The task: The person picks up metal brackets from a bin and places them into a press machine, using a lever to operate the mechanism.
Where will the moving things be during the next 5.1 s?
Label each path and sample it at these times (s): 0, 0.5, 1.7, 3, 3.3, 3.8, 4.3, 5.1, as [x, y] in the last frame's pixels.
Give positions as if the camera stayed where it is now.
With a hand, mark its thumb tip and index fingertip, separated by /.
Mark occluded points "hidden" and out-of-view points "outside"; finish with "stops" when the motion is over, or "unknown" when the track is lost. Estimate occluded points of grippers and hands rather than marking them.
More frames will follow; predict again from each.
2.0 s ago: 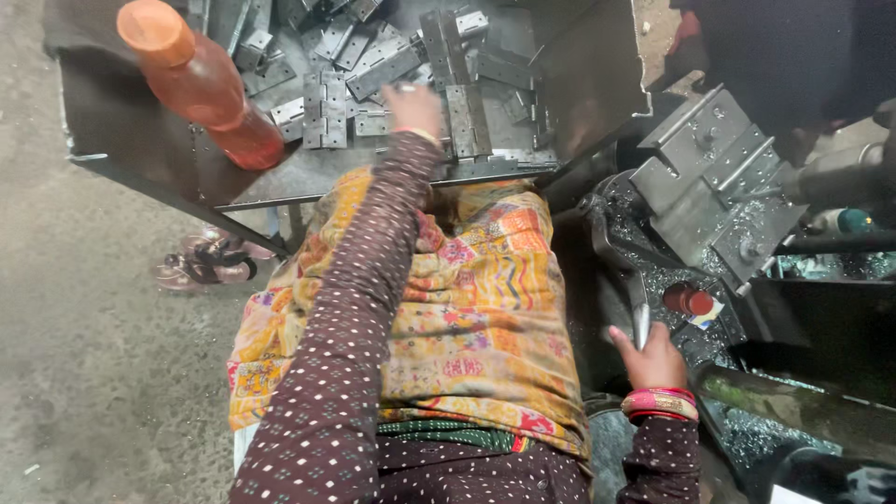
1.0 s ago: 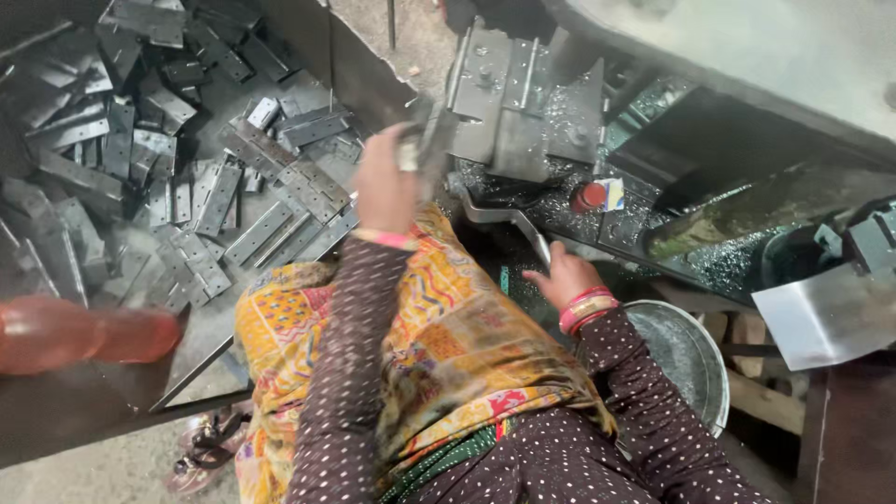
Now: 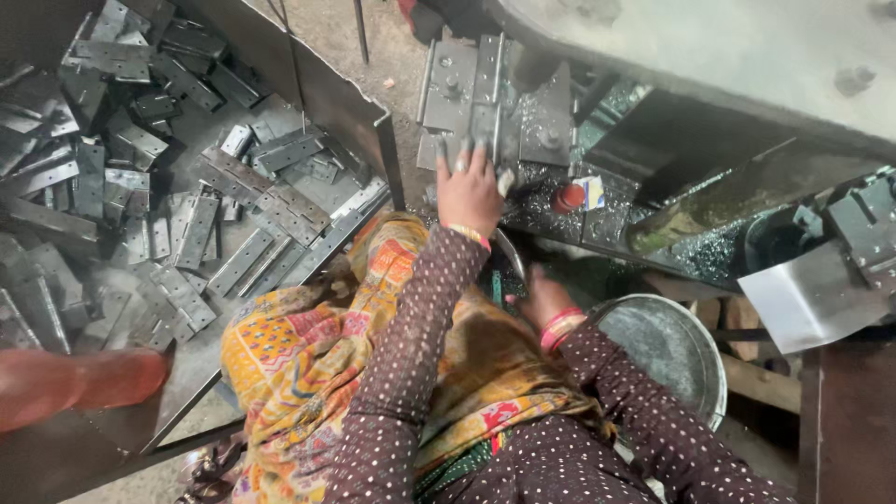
curved metal lever handle: [515, 260] [519, 251] [517, 239] [518, 248] [508, 267] [521, 239] [507, 234] [509, 236]
steel hinge bracket: [484, 133] [490, 112] [487, 107] [490, 78] [484, 79] [497, 174] [471, 135] [489, 144]
left hand: [497, 171]/[483, 153] [491, 153]/[482, 135] [493, 152]/[482, 143] [485, 125]/[482, 116] [484, 122]/[485, 115] [491, 188]/[487, 178] [489, 158]/[484, 149] [480, 189]/[483, 170]
right hand: [509, 298]/[534, 275] [515, 277]/[539, 264] [507, 270]/[539, 253] [505, 279]/[535, 263] [499, 295]/[525, 272] [525, 245]/[540, 226] [520, 249]/[533, 228] [520, 251]/[530, 236]

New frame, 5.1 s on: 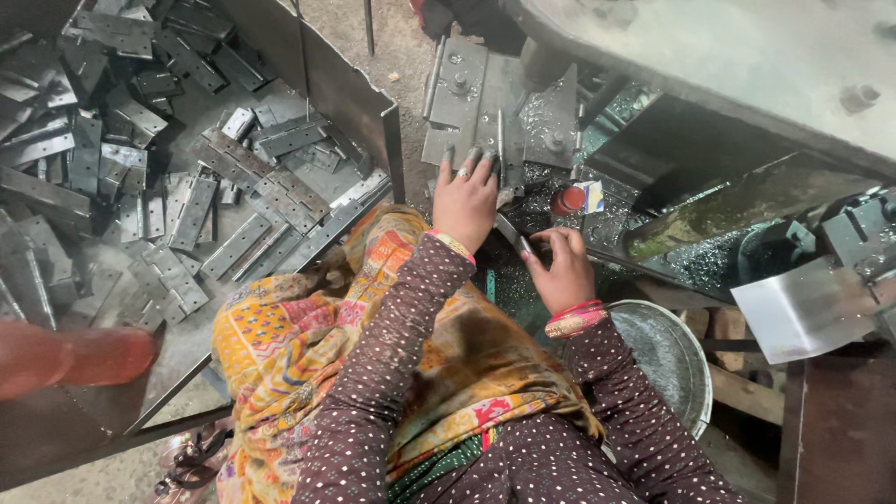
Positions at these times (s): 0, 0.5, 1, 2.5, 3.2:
curved metal lever handle: [515, 238] [515, 267] [512, 269] [531, 249] [541, 249]
steel hinge bracket: [500, 146] [498, 137] [499, 116] [502, 87] [502, 87]
left hand: [489, 190]/[492, 171] [484, 182]/[486, 168] [492, 165]/[488, 145] [285, 182]/[278, 170] [190, 210]/[187, 208]
right hand: [525, 254]/[537, 239] [509, 292]/[526, 277] [509, 294]/[529, 283] [522, 282]/[551, 266] [529, 279]/[558, 266]

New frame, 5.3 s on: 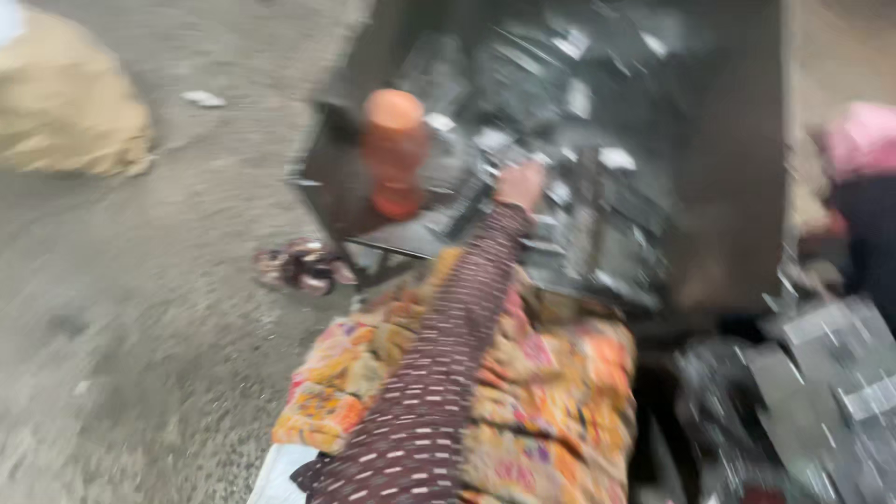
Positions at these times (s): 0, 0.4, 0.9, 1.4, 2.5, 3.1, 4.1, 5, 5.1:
curved metal lever handle: hidden [683, 477] [682, 471] [692, 463] [644, 460] [672, 461] [671, 456] [707, 460] [705, 469]
steel hinge bracket: hidden [636, 188] [729, 266] [789, 409] [816, 385] [846, 376] [852, 363] [804, 433] [835, 441]
left hand: [530, 169]/[529, 165] [633, 209]/[637, 209] [703, 259]/[736, 248] [755, 429]/[765, 400] [776, 405]/[786, 383] [793, 398]/[794, 385] [801, 380]/[802, 369] [781, 440]/[800, 433] [815, 449]/[838, 443]

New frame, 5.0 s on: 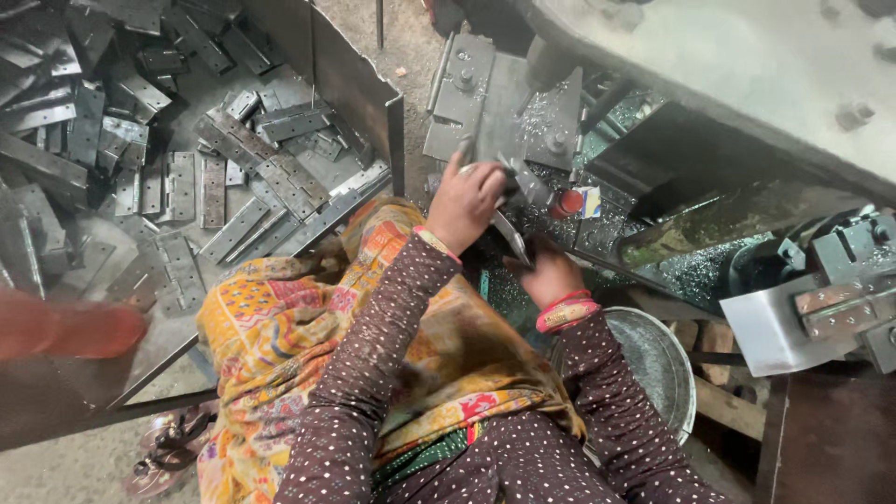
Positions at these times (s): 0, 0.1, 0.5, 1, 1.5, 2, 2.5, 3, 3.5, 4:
curved metal lever handle: [512, 239] [518, 246] [517, 246] [509, 269] [513, 266] [519, 249] [524, 250] [527, 261] [528, 251] [525, 252]
steel hinge bracket: [507, 171] [517, 157] [484, 138] [506, 132] [508, 111] [513, 98] [517, 87] [515, 80] stops
tarnished steel hinge bracket: [293, 185] [293, 185] [293, 185] [293, 185] [293, 185] [293, 185] [293, 185] [293, 185] [279, 174] [313, 115]
left hand: [503, 190]/[503, 175] [515, 175]/[515, 159] [488, 164]/[477, 141] [497, 173]/[493, 150] [509, 144]/[498, 122] [508, 142]/[502, 125] [505, 130]/[503, 121] [427, 159]/[413, 146] [287, 172]/[274, 158] [327, 145]/[310, 129]
right hand: [506, 260]/[530, 241] [505, 262]/[528, 244] [503, 264]/[529, 240] [500, 297]/[525, 276] [504, 282]/[530, 269] [507, 281]/[536, 260] [509, 278]/[540, 262] [510, 285]/[541, 273] [513, 280]/[548, 268] [511, 278]/[540, 262]

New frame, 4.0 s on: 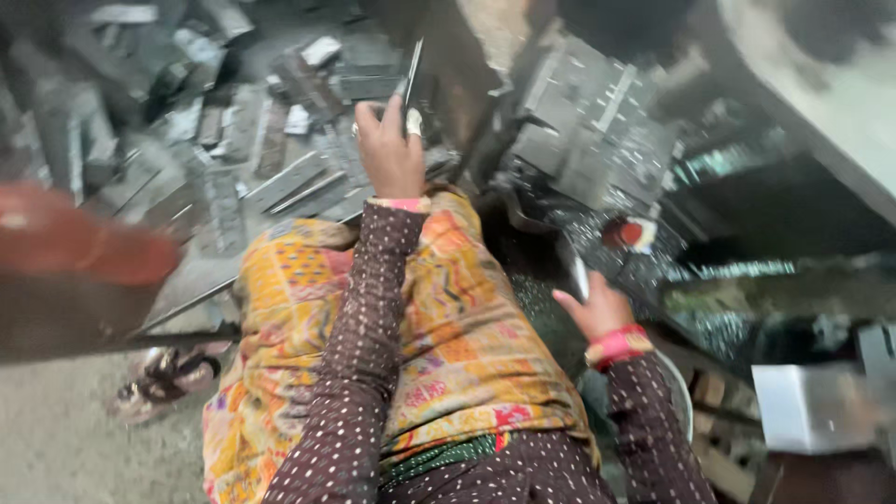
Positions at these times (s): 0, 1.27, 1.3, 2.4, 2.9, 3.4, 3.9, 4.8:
tarnished steel hinge bracket: [407, 87] [594, 143] [594, 142] [610, 116] [614, 99] [613, 99] [611, 190] [609, 145]
left hand: [415, 121]/[402, 101] [598, 174]/[588, 149] [596, 171]/[588, 147] [592, 158]/[590, 143] [595, 143]/[594, 125] [591, 143]/[590, 132] [600, 202]/[610, 191] [586, 180]/[588, 156]

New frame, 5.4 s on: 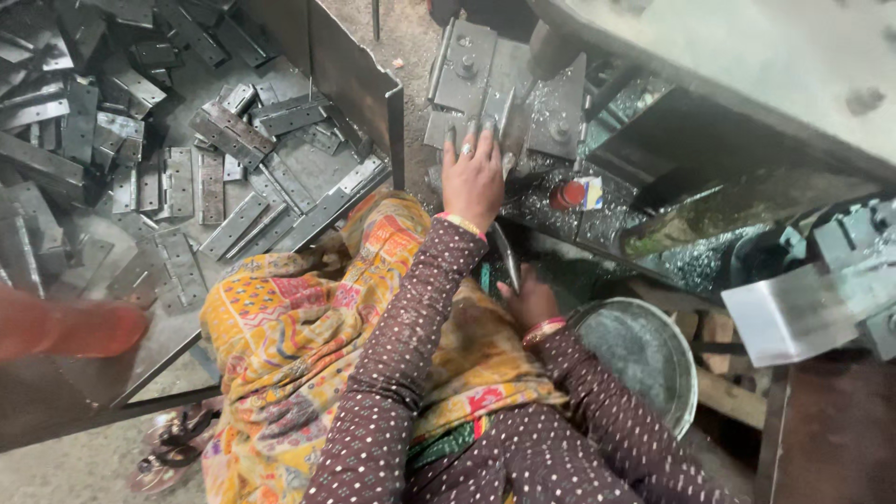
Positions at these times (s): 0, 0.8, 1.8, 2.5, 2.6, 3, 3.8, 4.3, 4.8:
curved metal lever handle: [510, 263] [515, 246] [515, 252] [516, 246] [521, 249] [515, 251] [517, 252] [520, 246] [514, 252]
tarnished steel hinge bracket: [503, 120] [508, 106] hidden [506, 81] [506, 81] [506, 81] [506, 81] hidden hidden
steel hinge bracket: [238, 227] [238, 227] [238, 227] [248, 218] [236, 215] [243, 193] [499, 145] [499, 132] [500, 121]
left hand: [494, 162]/[492, 138] [502, 148]/[497, 130] [493, 133]/[494, 126] [234, 198]/[233, 197] [220, 199]/[217, 195] [242, 200]/[218, 179] [497, 179]/[490, 152] [499, 172]/[492, 154] [499, 159]/[493, 141]
right hand: [499, 290]/[522, 273] [505, 282]/[534, 264] [504, 287]/[532, 272] [505, 273]/[535, 268] [506, 274]/[537, 268] [504, 279]/[533, 265] [503, 282]/[533, 269] [508, 278]/[538, 261] [504, 287]/[533, 267]

